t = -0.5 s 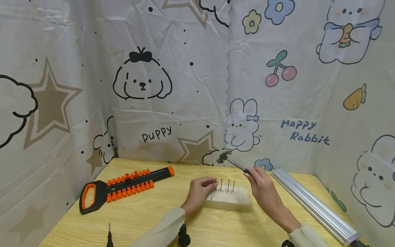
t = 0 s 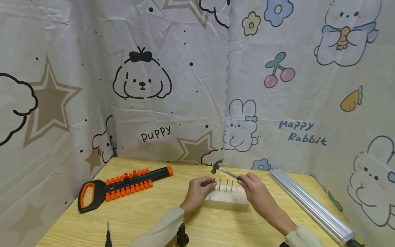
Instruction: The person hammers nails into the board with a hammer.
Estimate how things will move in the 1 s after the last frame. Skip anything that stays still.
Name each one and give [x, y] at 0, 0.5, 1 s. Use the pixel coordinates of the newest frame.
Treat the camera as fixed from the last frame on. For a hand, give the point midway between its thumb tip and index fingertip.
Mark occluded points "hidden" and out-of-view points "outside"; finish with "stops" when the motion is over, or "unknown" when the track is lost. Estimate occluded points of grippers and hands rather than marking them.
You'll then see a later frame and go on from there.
small claw hammer: [228, 172] [226, 177] [247, 173]
right hand: [236, 179] [236, 184] [250, 183]

